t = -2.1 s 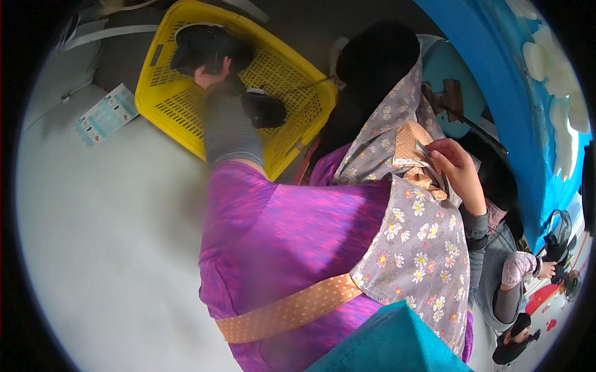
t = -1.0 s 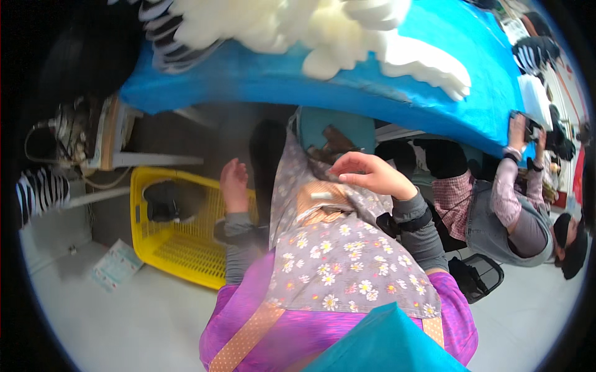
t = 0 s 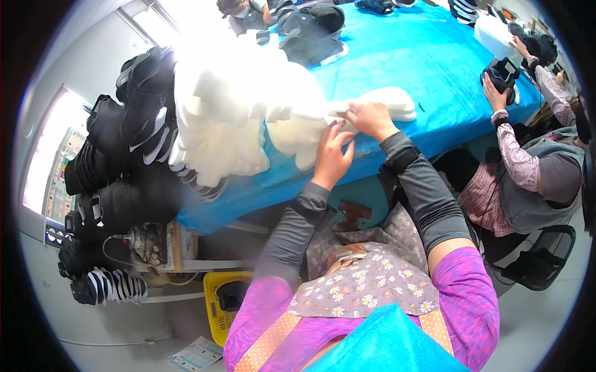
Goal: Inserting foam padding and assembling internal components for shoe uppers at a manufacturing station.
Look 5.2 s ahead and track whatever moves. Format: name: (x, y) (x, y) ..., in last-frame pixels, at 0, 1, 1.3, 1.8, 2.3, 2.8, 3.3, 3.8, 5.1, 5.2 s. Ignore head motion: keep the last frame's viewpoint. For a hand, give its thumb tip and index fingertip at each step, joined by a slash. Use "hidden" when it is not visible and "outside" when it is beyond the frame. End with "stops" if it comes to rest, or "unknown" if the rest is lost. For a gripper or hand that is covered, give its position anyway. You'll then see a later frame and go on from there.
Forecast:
white foam padding strip: (374, 102) (456, 87) (394, 140) (329, 163) (328, 160) (328, 189) (331, 193) (331, 185) hidden hidden
black shoe upper with white trim: (312, 49) (312, 49) (312, 49) (312, 49) hidden hidden hidden hidden (296, 48) (287, 50)
left hand: (352, 143)/(352, 135) (351, 151)/(343, 132) (364, 181)/(379, 173) (282, 162)/(258, 146) (287, 182)/(270, 154) (273, 164)/(310, 140) unknown
right hand: (347, 113)/(352, 110) (497, 88)/(485, 78) (421, 102)/(412, 96) (393, 142)/(384, 127) (383, 154)/(375, 129) (365, 165)/(355, 150) (357, 170)/(350, 157) (356, 172)/(349, 140) (304, 49)/(302, 42) (297, 55)/(296, 47)

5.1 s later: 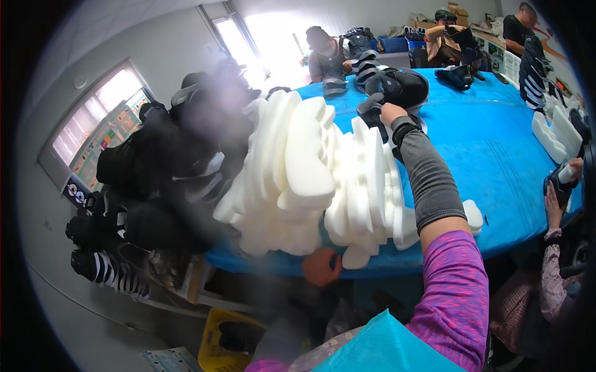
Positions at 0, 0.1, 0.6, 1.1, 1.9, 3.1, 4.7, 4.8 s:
white foam padding strip: hidden hidden hidden (451, 114) (478, 154) (471, 125) (549, 223) (541, 247)
black shoe upper with white trim: (374, 110) (364, 110) (367, 111) (431, 91) (446, 131) (450, 116) (523, 186) (512, 212)
dark patterned shoe upper: hidden hidden hidden hidden hidden (414, 103) (499, 185) (499, 185)
left hand: (339, 257)/(334, 255) (334, 256)/(329, 254) (336, 259)/(332, 257) (335, 257)/(331, 255) (332, 252)/(327, 250) (336, 258)/(332, 257) (323, 263)/(324, 262) (329, 268)/(330, 266)
right hand: (384, 117)/(383, 107) (376, 122)/(376, 111) (375, 114)/(379, 110) (446, 77)/(446, 75) (472, 106)/(471, 103) (468, 92)/(469, 90) unknown

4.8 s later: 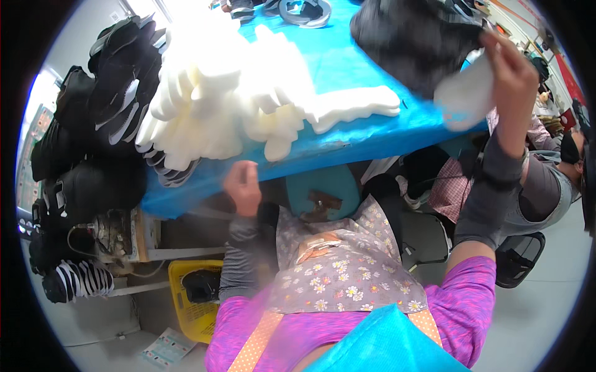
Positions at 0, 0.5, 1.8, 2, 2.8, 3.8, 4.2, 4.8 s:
white foam padding strip: (464, 97) (357, 191) (422, 137) (285, 172) (360, 149) (353, 157) (346, 157) (344, 160)
black shoe upper with white trim: (412, 45) (347, 139) (346, 152) (361, 144) (340, 153) (341, 148) (338, 150) (335, 152)
left hand: (255, 163)/(255, 161) (341, 175)/(301, 137) (337, 177)/(312, 162) (340, 182)/(317, 152) (335, 175)/(309, 156) (325, 171)/(305, 146) (327, 173)/(310, 146) (327, 176)/(310, 147)
right hand: (489, 44)/(487, 30) (363, 162)/(358, 153) (428, 158)/(415, 135) (316, 158)/(306, 141) (381, 149)/(381, 134) (374, 166)/(368, 149) (366, 168)/(359, 151) (363, 168)/(355, 152)

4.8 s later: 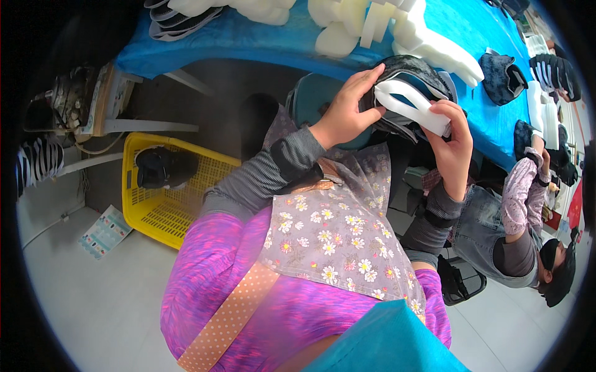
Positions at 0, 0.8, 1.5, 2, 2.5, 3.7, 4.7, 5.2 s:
white foam padding strip: (413, 106) (404, 103) (405, 102) (412, 106) (411, 103) (423, 90) (412, 77) (416, 72)
black shoe upper with white trim: (410, 91) (424, 91) (426, 97) (435, 101) (438, 108) (414, 114) stops
left hand: (384, 109)/(384, 67) (391, 88)/(381, 75) (394, 81)/(400, 74) (405, 87)/(423, 87) (413, 87)/(427, 86) (439, 71)/(441, 58) (374, 92)/(393, 85) (400, 106)/(423, 86)
right hand: (425, 128)/(434, 109) (417, 123)/(424, 101) (415, 120)/(430, 106) (418, 120)/(434, 116) (419, 120)/(431, 120) (423, 114)/(436, 108) (417, 110)/(428, 98) (418, 104)/(426, 89)

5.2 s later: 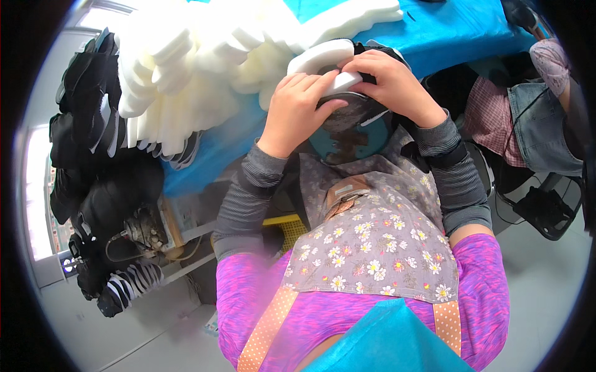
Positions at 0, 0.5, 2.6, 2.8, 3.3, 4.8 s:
white foam padding strip: (325, 67) (326, 67) (305, 122) (298, 159) hidden hidden
black shoe upper with white trim: (361, 98) (361, 99) (404, 133) (391, 166) (381, 105) (337, 138)
left hand: (341, 103)/(337, 72) (340, 104)/(333, 90) (363, 200)/(361, 180) (361, 247)/(348, 222) (361, 182)/(327, 171) (243, 144)/(261, 144)
right hand: (356, 85)/(348, 69) (364, 93)/(351, 80) (424, 87)/(416, 86) (420, 112)/(404, 107) (433, 99)/(415, 101) (460, 150)/(468, 138)

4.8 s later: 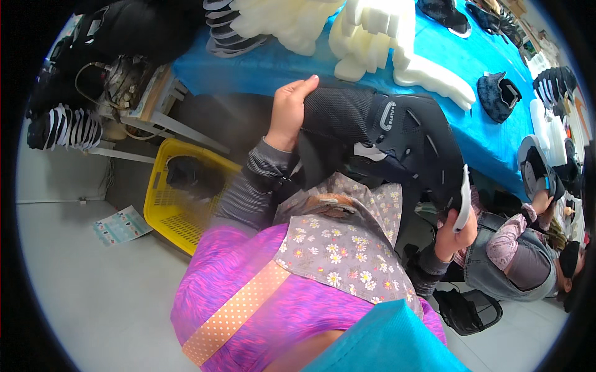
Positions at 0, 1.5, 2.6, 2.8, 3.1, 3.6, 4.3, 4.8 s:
white foam padding strip: hidden (397, 144) (419, 123) (423, 119) (427, 123) (419, 134) (342, 169) (366, 217)
black shoe upper with white trim: (386, 135) (395, 179) (417, 143) (420, 147) (417, 170) (409, 191) (362, 181) (360, 196)
left hand: (314, 79)/(324, 91) (300, 126)/(341, 120) (349, 116)/(336, 124) (335, 112)/(329, 118) (323, 106)/(338, 128) (343, 120)/(327, 137) (348, 224)/(373, 223) (350, 253)/(373, 249)
right hand: (452, 207)/(460, 204) (485, 228)/(487, 204) (490, 234)/(491, 217) (490, 222)/(485, 201) (487, 213)/(483, 189) (471, 202)/(470, 184) (398, 195)/(403, 179) (380, 216)/(382, 201)

